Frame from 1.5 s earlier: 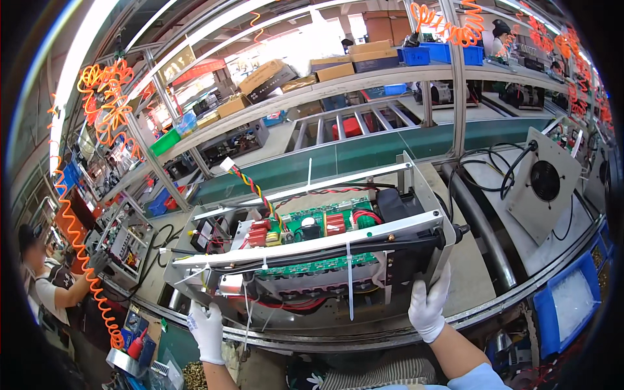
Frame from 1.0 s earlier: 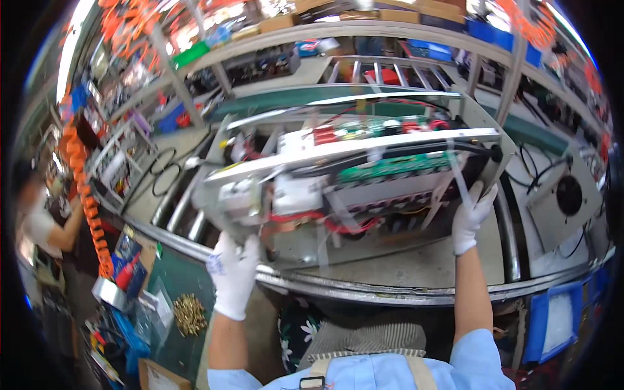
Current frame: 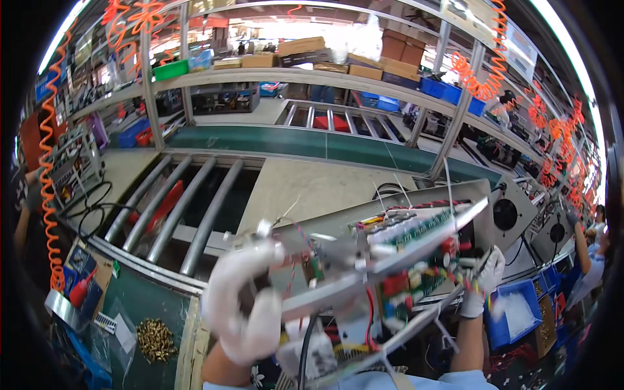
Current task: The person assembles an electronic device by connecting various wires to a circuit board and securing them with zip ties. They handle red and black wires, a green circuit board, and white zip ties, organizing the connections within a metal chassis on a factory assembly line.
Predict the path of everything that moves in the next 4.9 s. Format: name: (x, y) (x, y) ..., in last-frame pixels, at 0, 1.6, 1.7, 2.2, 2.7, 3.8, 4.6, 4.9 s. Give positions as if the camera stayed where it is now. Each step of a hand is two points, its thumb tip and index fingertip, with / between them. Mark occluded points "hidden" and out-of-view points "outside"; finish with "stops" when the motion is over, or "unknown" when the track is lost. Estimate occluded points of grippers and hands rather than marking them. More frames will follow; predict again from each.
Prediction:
metal chassis with zip-tied wiring: (371, 283) (269, 207) (277, 202) (254, 197) (159, 180) stops
metal chassis with loose black cable: (509, 214) (509, 214) (509, 214) (509, 214) (509, 214) (456, 207) (378, 206) (375, 220)
beige pallet board: (327, 205) (327, 205) (327, 205) (301, 255) (218, 230) stops
light grey pallet board: (489, 233) (489, 233) (489, 233) (489, 233) (489, 233) (455, 249) (374, 266) (359, 279)
left hand: (268, 280)/(263, 247) (144, 161)/(152, 171) (155, 145)/(164, 154) (150, 139)/(144, 137) (298, 273)/(303, 253) (406, 244)/(400, 216) (331, 244)/(321, 236) (298, 257)/(286, 252)
right hand: (494, 253)/(489, 249) (400, 168)/(396, 151) (401, 178)/(399, 159) (346, 182)/(352, 162) (499, 232)/(511, 235) (417, 261)/(444, 248) (455, 225)/(454, 221) (457, 257)/(457, 254)

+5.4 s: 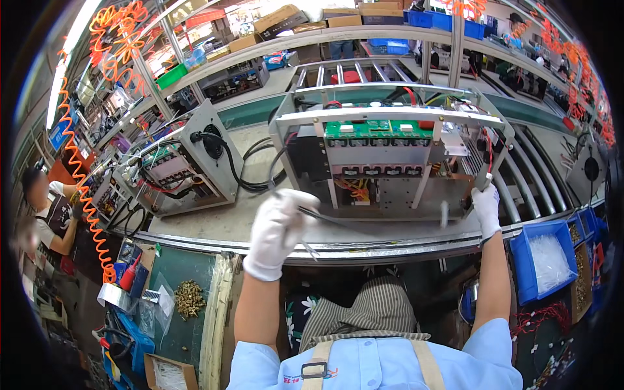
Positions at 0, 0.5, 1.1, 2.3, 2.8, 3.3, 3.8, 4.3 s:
red and black twisted wire: hidden hidden hidden hidden hidden (575, 292) (559, 295) (602, 207)
red and blue twisted wire: hidden hidden hidden hidden (537, 359) hidden (572, 300) hidden
left hand: (292, 199)/(310, 204) (282, 225)/(301, 226) (292, 197)/(292, 177) (482, 278)/(489, 268) (545, 302)/(553, 290) (572, 273)/(576, 260) (550, 290)/(551, 281) (607, 169)/(607, 164)
right hand: (474, 188)/(477, 185) (334, 185)/(321, 197) (313, 138)/(310, 137) (552, 328)/(561, 320) (541, 366)/(543, 365) unknown

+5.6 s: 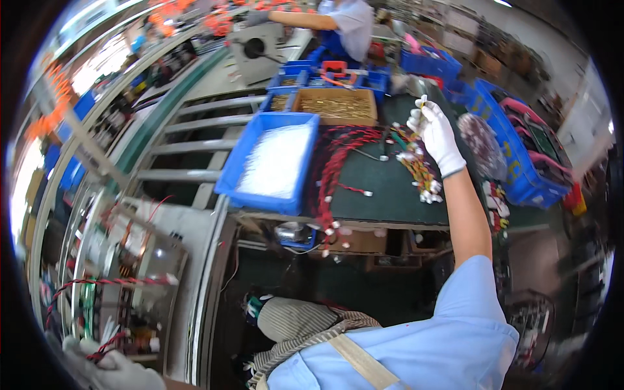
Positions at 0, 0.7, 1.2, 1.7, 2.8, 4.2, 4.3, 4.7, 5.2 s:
red and black twisted wire: (88, 288) outside (149, 383) (124, 389) hidden hidden hidden outside outside
red and blue twisted wire: hidden outside outside (61, 336) outside hidden hidden outside outside
yellow, red and green twisted wire: (419, 117) (160, 363) (170, 351) (96, 203) (89, 237) (67, 247) stops
small bunch of white zip ties: (109, 333) (157, 372) (184, 388) hidden hidden hidden outside outside hidden
left hand: (81, 338)/(58, 329) outside (173, 368)/(166, 369) (71, 343)/(73, 350) outside unknown
right hand: (424, 104)/(418, 102) outside (175, 372)/(160, 365) (80, 234)/(82, 227) (107, 302)/(103, 297) (112, 300)/(95, 292) (139, 332)/(126, 326) outside (154, 361)/(162, 383)

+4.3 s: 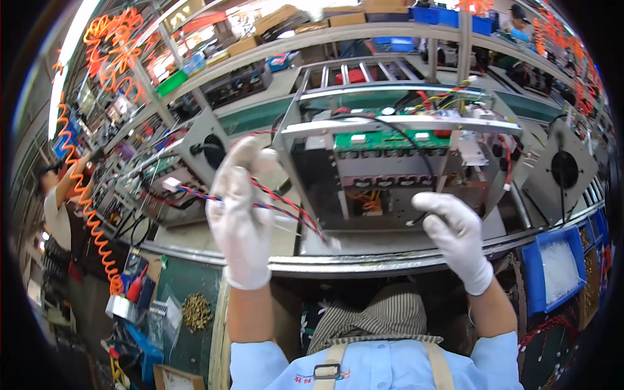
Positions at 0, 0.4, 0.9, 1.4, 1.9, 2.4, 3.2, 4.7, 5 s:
red and black twisted wire: (268, 192) (296, 223) (304, 232) (308, 287) (290, 231) (295, 251) (301, 254) (315, 250) (319, 255)
red and blue twisted wire: (229, 200) (276, 240) (296, 267) (321, 294) (237, 264) (236, 258) (243, 262) (270, 250) (268, 254)
small bunch of white zip ties: (278, 222) (302, 259) hidden hidden hidden (247, 259) (255, 262) (276, 251) (276, 255)
left hand: (236, 170)/(247, 144) (276, 210)/(276, 186) (338, 261)/(338, 224) (335, 295)/(345, 273) (263, 242)/(260, 212) (257, 235)/(256, 216) (264, 237)/(265, 220) (288, 230)/(288, 216) (289, 232)/(289, 216)
right hand: (424, 223)/(420, 203) (341, 265)/(323, 266) (371, 236)/(337, 245) (370, 240)/(366, 225) (363, 229)/(372, 222) (372, 212)/(371, 207) (371, 211)/(372, 208) (380, 216)/(371, 209) (371, 219)/(374, 213)

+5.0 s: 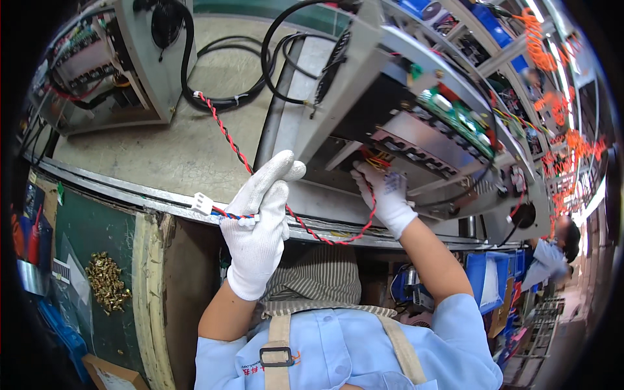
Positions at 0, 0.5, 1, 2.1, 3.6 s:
red and black twisted wire: (293, 214) (373, 205) (422, 149) (515, 171) (515, 171)
red and blue twisted wire: (234, 215) (341, 270) (359, 182) (408, 161) (410, 259)
small bunch of white zip ties: (249, 220) hidden hidden hidden (406, 267)
left hand: (281, 186)/(282, 155) (331, 264)/(365, 253) (395, 177)/(390, 182) (439, 177)/(428, 177) (412, 261)/(424, 252)
right hand: (353, 177)/(355, 171) (364, 204)/(344, 223) (446, 124)/(407, 143) (556, 143)/(556, 142) (424, 261)/(418, 251)

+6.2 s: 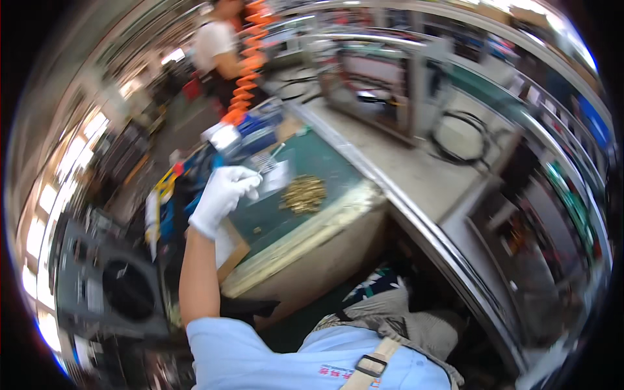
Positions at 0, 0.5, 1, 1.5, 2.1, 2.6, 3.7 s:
red and blue twisted wire: hidden (549, 316) (545, 318) (536, 334) (538, 321) stops
small bunch of white zip ties: (265, 164) (478, 347) (514, 330) (518, 308) (500, 313) (486, 310) (481, 319)
single white zip tie: hidden hidden (494, 348) (482, 366) (480, 348) (518, 358) (518, 339)
left hand: (257, 180)/(260, 179) (473, 354)/(473, 350) (512, 341)/(516, 332) (541, 319)/(538, 318) (508, 334)/(502, 338) (492, 331)/(489, 330) (494, 330)/(491, 326)
right hand: (564, 330)/(571, 329) (481, 357)/(492, 347) (507, 343)/(507, 336) (485, 357)/(483, 351) (477, 343)/(475, 336) (527, 356)/(518, 343) (521, 332)/(508, 324)

